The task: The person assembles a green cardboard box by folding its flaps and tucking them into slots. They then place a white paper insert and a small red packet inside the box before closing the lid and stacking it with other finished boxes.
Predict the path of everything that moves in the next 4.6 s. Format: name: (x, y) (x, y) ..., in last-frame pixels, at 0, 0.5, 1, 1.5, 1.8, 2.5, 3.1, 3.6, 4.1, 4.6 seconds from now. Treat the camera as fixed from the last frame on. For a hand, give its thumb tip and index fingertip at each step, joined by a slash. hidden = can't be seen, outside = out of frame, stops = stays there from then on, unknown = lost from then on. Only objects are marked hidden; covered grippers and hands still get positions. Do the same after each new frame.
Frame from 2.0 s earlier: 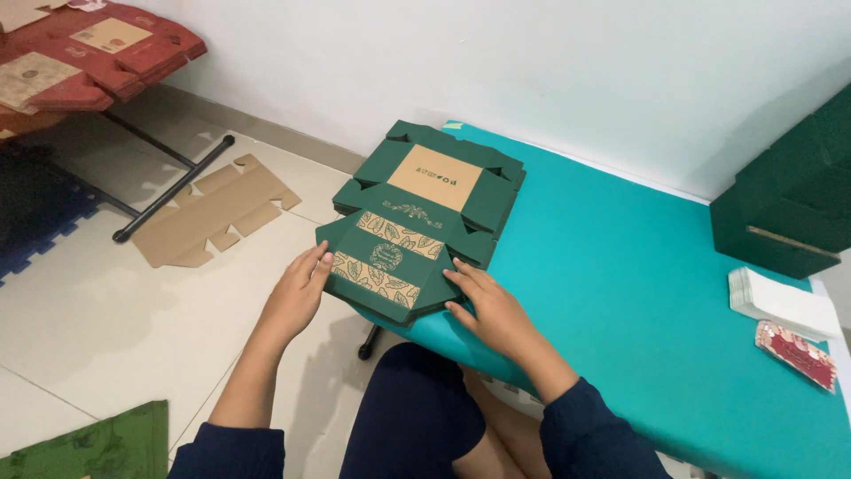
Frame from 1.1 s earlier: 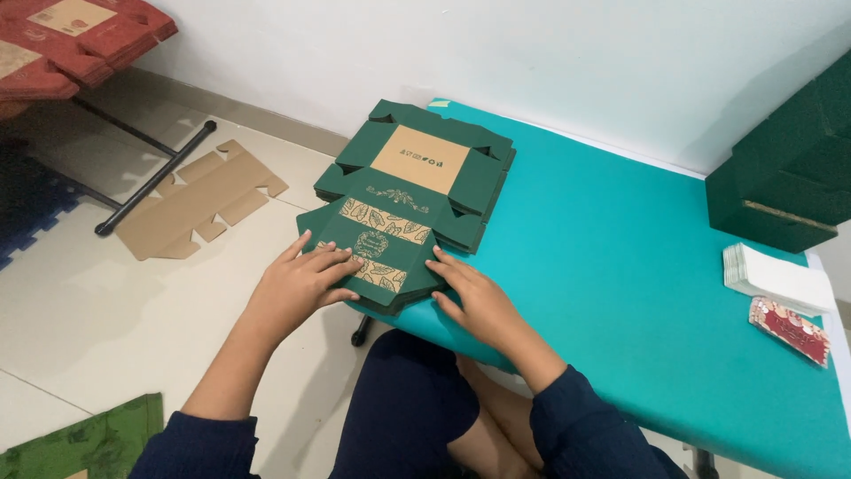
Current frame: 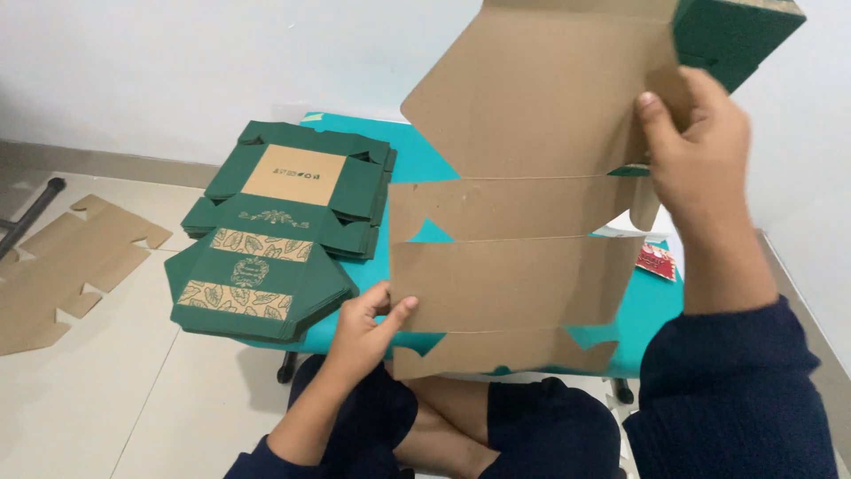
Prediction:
green and brown cardboard box blank: (529, 210) (496, 263) (494, 262) (489, 255) (490, 255) (488, 255) (488, 274) stops
left hand: (411, 301)/(416, 295) (432, 276)/(408, 241) (459, 343)/(460, 333) (502, 394)/(483, 323) (481, 368)/(481, 326) (487, 396)/(480, 323) (521, 410)/(522, 397) (510, 386)/(502, 327) (483, 371)/(462, 309) (465, 385)/(453, 312)
right hand: (648, 97)/(648, 81) (512, 245)/(519, 215) (530, 345)/(519, 335) (516, 314)/(516, 300) (493, 340)/(489, 330) (513, 343)/(510, 320) (543, 321)/(543, 311) (517, 267)/(508, 256) (523, 338)/(522, 328) (472, 329)/(469, 324)

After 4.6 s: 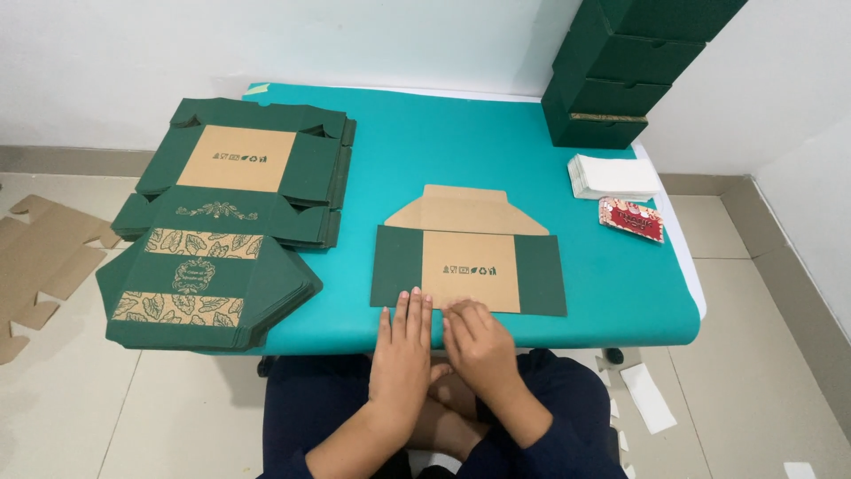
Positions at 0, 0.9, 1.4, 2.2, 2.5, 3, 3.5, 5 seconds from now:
green and brown cardboard box blank: (468, 258) (472, 259) (484, 269) (469, 235) (467, 237) (464, 239) (467, 239) (472, 268)
left hand: (448, 370)/(428, 296) (406, 304)/(380, 273) (413, 326)/(398, 308) (418, 258)/(377, 217) (466, 357)/(445, 298) (460, 358)/(442, 297) (454, 358)/(445, 298) (383, 319)/(327, 264)
right hand: (446, 318)/(443, 312) (532, 318)/(567, 278) (559, 327)/(588, 289) (477, 317)/(488, 287) (460, 305)/(458, 293) (536, 309)/(530, 304) (459, 314)/(455, 303) (452, 337)/(439, 311)

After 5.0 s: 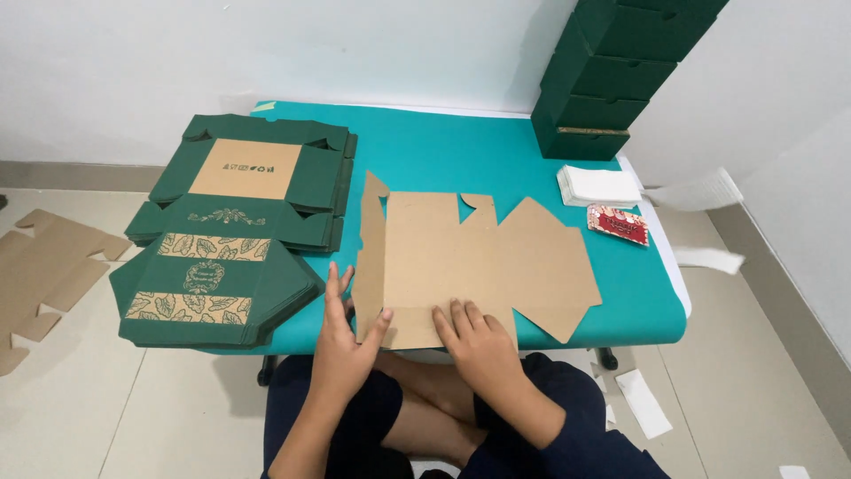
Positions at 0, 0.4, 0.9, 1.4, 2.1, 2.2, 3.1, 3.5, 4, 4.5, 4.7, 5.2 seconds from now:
left hand: (386, 313)/(332, 262) (381, 310)/(366, 281) (342, 329)/(356, 302) (359, 321)/(365, 300) (374, 345)/(369, 304) (368, 346)/(370, 304) (409, 365)/(387, 309) (403, 356)/(387, 309) (410, 360)/(380, 313) (418, 366)/(372, 311) (416, 367)/(392, 303) (410, 362)/(393, 303)
right hand: (450, 334)/(437, 309) (435, 359)/(441, 312) (445, 362)/(444, 319) (424, 345)/(430, 318) (375, 338)/(374, 307) (371, 345)/(374, 306) (441, 290)/(439, 270) (399, 320)/(395, 303) (466, 332)/(455, 312) (475, 360)/(473, 308) (501, 354)/(505, 300) (485, 304)/(481, 295)

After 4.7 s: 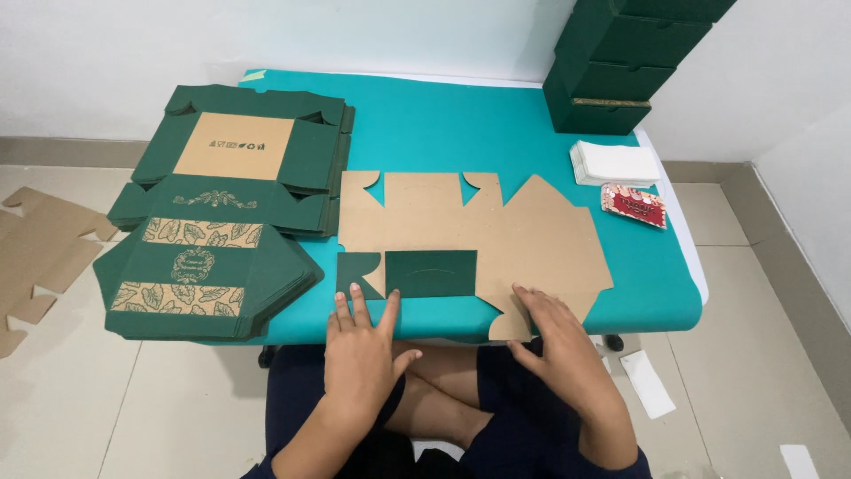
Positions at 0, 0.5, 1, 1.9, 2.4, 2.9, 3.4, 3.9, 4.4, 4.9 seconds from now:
green and brown cardboard box blank: (471, 247) (470, 246) (469, 247) (470, 244) (466, 243) (468, 241) (468, 242) (473, 237) (486, 222) (486, 231)
left hand: (420, 356)/(394, 290) (413, 350)/(395, 290) (414, 350)/(393, 292) (501, 357)/(491, 280) (495, 354)/(491, 281) (500, 353)/(493, 281) (500, 359)/(494, 281) (502, 358)/(493, 281) (507, 297)/(459, 248) (426, 333)/(435, 330)
right hand: (510, 344)/(514, 288) (493, 291)/(488, 282) (482, 304)/(475, 292) (552, 341)/(552, 309) (530, 317)/(524, 289) (538, 308)/(529, 290) (591, 308)/(583, 285) (614, 272)/(609, 251) (572, 315)/(564, 312) (451, 337)/(446, 336)

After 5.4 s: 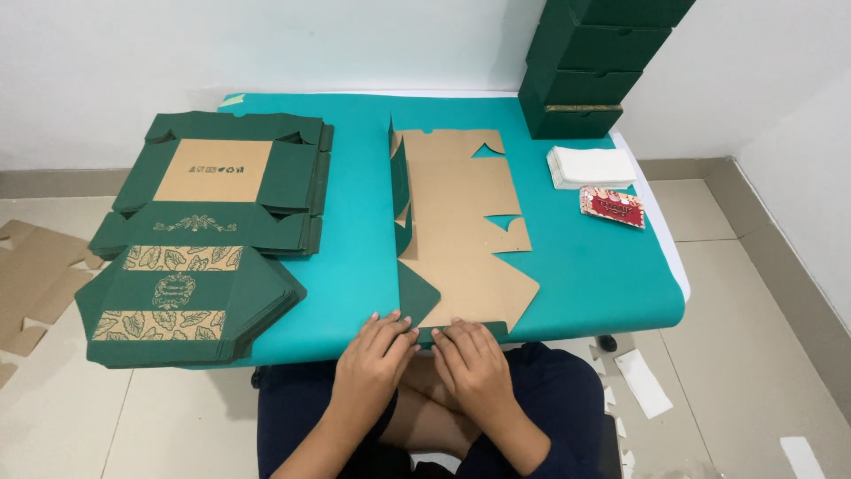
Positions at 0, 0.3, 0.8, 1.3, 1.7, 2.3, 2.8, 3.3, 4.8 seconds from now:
green and brown cardboard box blank: (457, 234) (458, 233) (459, 239) (474, 317) (472, 277) (468, 274) (472, 274) stops
left hand: (417, 346)/(415, 336) (416, 341)/(413, 336) (405, 344)/(404, 344) (320, 355)/(321, 320) (352, 346)/(343, 319) (353, 339)/(349, 317) (384, 366)/(370, 327) (405, 367)/(371, 325) (415, 360)/(371, 328)
right hand: (433, 345)/(435, 335) (462, 340)/(466, 333) (514, 344)/(498, 321) (450, 406)/(440, 401) (419, 323)/(412, 315) (408, 310)/(410, 308) (383, 346)/(379, 321) (461, 368)/(436, 324) (458, 340)/(448, 314)

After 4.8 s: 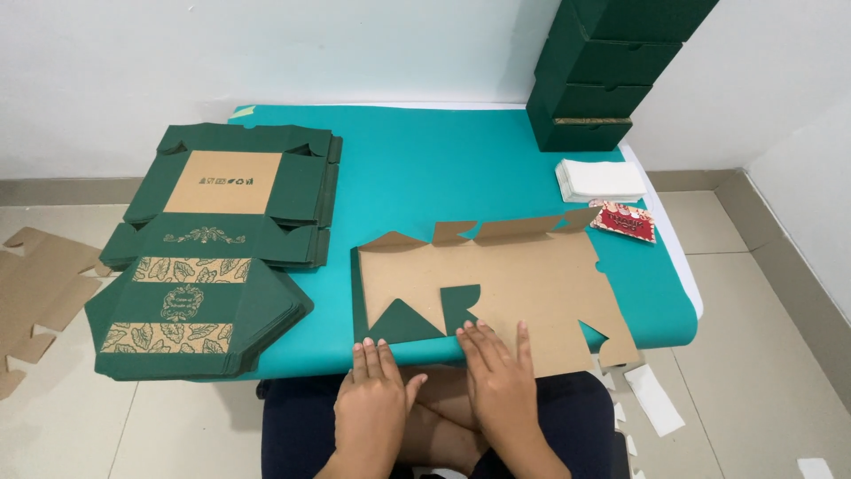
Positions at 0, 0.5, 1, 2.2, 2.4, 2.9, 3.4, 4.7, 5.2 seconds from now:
green and brown cardboard box blank: (484, 286) (482, 286) (486, 286) (470, 277) (469, 278) (470, 279) (468, 279) (470, 278) (457, 243)
left hand: (424, 377)/(379, 343) (453, 442)/(438, 380) (481, 397)/(465, 331) (476, 362)/(473, 329) (482, 375)/(476, 326) (472, 362)/(477, 329) (482, 372)/(476, 328) (484, 379)/(476, 326) (503, 358)/(478, 277)
right hand: (468, 359)/(458, 332) (481, 362)/(467, 334) (524, 391)/(528, 337) (481, 339)/(478, 327) (530, 342)/(517, 326) (490, 343)/(497, 324) (531, 379)/(532, 338) (603, 335)/(621, 306) (565, 269)/(558, 263)

